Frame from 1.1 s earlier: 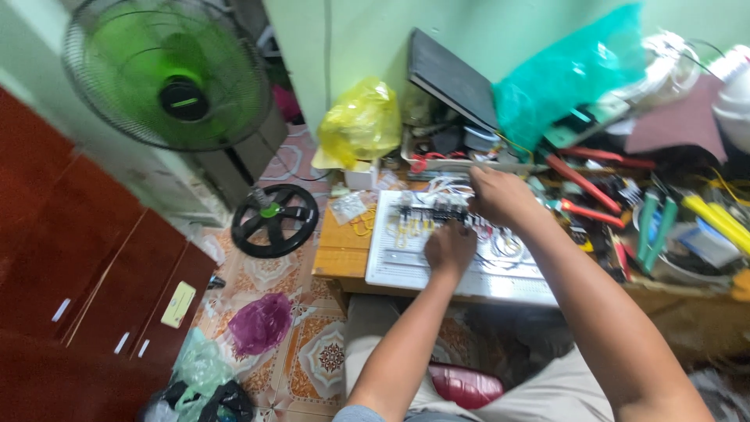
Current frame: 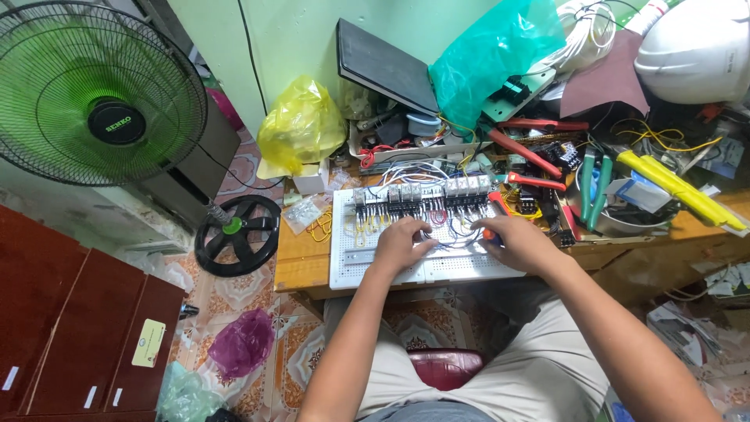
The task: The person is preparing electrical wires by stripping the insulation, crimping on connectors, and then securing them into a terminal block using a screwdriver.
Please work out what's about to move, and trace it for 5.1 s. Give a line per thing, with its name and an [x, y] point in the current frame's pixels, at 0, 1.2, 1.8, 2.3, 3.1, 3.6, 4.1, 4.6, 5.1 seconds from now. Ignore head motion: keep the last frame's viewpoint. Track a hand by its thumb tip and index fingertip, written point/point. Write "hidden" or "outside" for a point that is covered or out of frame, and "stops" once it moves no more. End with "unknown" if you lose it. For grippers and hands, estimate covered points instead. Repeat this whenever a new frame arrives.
blue and orange screwdriver: [489, 234] [555, 209] [489, 223] [472, 229] [479, 234] stops
short yellow wire: hidden hidden hidden hidden [310, 230] [330, 252] [409, 294] [404, 311] [297, 258]
left hand: [431, 241]/[430, 233] [429, 234]/[424, 230] [407, 226]/[406, 226] [317, 242]/[316, 237] [304, 225]/[307, 227] [340, 246]/[343, 247] [398, 296]/[403, 296] [406, 322]/[413, 319] [315, 263]/[318, 265]
right hand: [486, 244]/[476, 229] [541, 221]/[540, 193] [486, 236]/[487, 208] [479, 245]/[476, 223] [482, 248]/[488, 233] [480, 249]/[484, 242] [420, 291]/[421, 293] [425, 318]/[431, 321] [351, 247]/[357, 245]

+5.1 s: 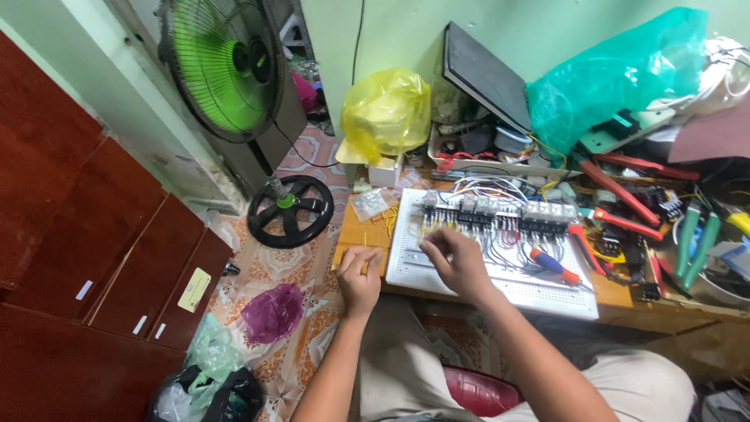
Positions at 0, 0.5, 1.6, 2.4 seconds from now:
short yellow wire: [364, 244] [358, 229] [405, 239] [518, 314]
left hand: [381, 253]/[383, 255] [365, 232]/[364, 232] [403, 239]/[413, 240] [514, 311]/[522, 304]
right hand: [421, 245]/[426, 245] [379, 202]/[377, 200] [484, 271]/[483, 259] [531, 308]/[539, 294]

